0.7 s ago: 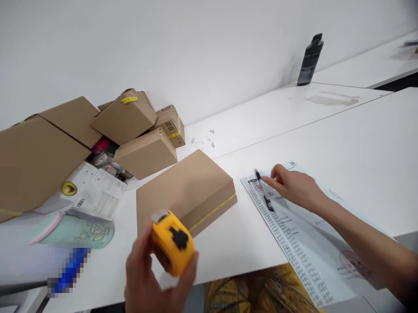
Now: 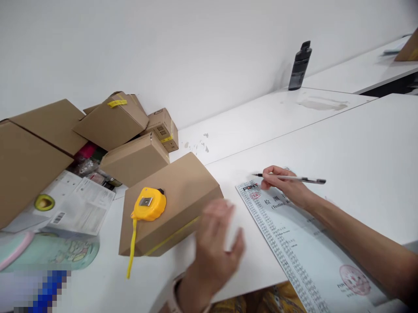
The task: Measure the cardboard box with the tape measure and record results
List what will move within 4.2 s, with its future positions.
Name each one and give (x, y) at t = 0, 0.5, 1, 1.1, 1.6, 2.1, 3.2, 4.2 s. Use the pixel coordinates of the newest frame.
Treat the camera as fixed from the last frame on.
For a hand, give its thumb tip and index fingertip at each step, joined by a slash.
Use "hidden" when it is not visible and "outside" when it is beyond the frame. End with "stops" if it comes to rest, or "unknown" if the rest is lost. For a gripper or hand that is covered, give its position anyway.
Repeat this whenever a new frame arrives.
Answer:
black and clear pen: (289, 178) (296, 187) (292, 183) stops
left hand: (231, 224)/(229, 206) (285, 235)/(266, 205) stops
right hand: (264, 173)/(263, 179) (256, 184)/(263, 189) (259, 186)/(273, 194) (258, 187)/(273, 195) (257, 188)/(273, 195) (258, 187)/(274, 194) (261, 186)/(275, 193) (262, 186)/(275, 192)

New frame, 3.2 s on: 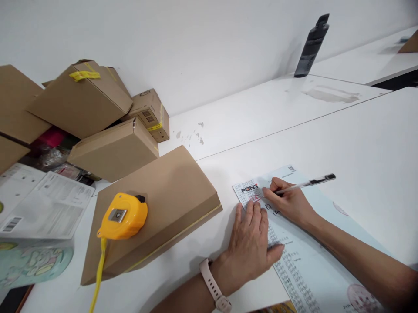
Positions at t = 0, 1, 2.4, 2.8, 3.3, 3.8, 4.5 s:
yellow tape measure: (123, 217) (123, 217) (123, 217) (123, 217) (147, 253) outside (32, 288)
black and clear pen: (299, 186) (298, 185) (284, 196) (280, 195) (289, 204) (289, 204) hidden
right hand: (262, 189)/(278, 197) (263, 189)/(278, 197) (280, 182)/(266, 179) (283, 179)/(267, 172) (287, 182)/(274, 175) outside (187, 164)/(195, 166)

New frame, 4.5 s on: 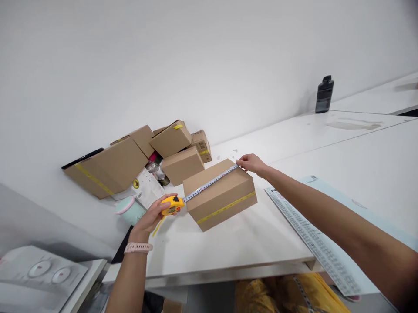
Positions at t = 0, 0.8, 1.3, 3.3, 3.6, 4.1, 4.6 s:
yellow tape measure: (171, 206) (181, 194) (182, 189) (257, 225) (258, 226) (234, 242) (212, 256)
left hand: (172, 202)/(178, 195) (182, 187)/(187, 185) (183, 183)/(187, 182) (254, 221)/(257, 207) (259, 223)/(257, 208) unknown
right hand: (235, 164)/(240, 165) (243, 167)/(245, 170) (243, 167)/(245, 170) (219, 165)/(229, 168) (220, 166)/(230, 168) (279, 145)/(259, 155) (279, 193)/(270, 193)

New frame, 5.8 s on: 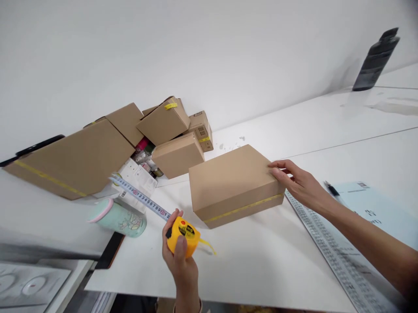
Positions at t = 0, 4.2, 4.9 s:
yellow tape measure: (183, 237) hidden (213, 198)
flat cardboard box with yellow tape: (236, 186) (233, 201) (233, 201)
black and clear pen: (341, 200) (341, 200) (409, 194)
right hand: (273, 168)/(268, 167) (336, 191)/(356, 198) (352, 182)/(351, 192)

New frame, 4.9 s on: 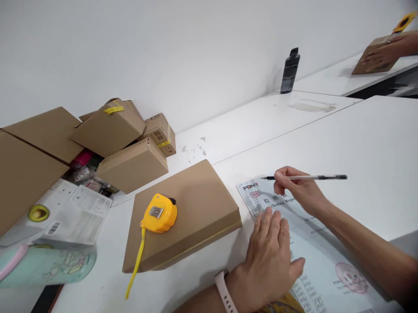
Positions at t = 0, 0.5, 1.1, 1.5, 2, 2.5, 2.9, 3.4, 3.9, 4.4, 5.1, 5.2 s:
black and clear pen: (304, 177) (295, 185) (295, 184) (295, 185) (294, 184) (294, 184) (294, 184) (294, 183) (297, 180) (290, 181) stops
left hand: (308, 258)/(287, 220) (303, 241)/(276, 206) stops
right hand: (274, 174)/(276, 181) (259, 183)/(263, 188) (263, 188)/(273, 194) (263, 188)/(273, 194) (264, 189)/(274, 194) (264, 189)/(274, 194) (264, 188)/(275, 193) (264, 187)/(275, 193) (263, 184)/(267, 187) (265, 189)/(271, 194) stops

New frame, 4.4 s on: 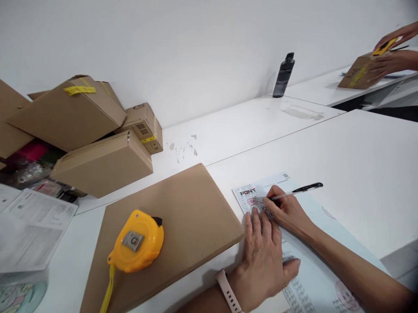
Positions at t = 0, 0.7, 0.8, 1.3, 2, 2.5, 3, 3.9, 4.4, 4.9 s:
yellow tape measure: (138, 241) (138, 241) (138, 241) (138, 241) (138, 241) (138, 241) (138, 241) (158, 288) hidden hidden
black and clear pen: (293, 192) (290, 192) (290, 191) (290, 191) (291, 190) (290, 190) (282, 204) (278, 208) stops
right hand: (263, 199)/(270, 204) (261, 198)/(268, 204) (261, 198)/(268, 204) (262, 198)/(269, 204) (263, 197)/(269, 203) (263, 198)/(270, 203) (278, 191)/(264, 184) (303, 211)/(282, 199) outside (271, 251)/(271, 253)

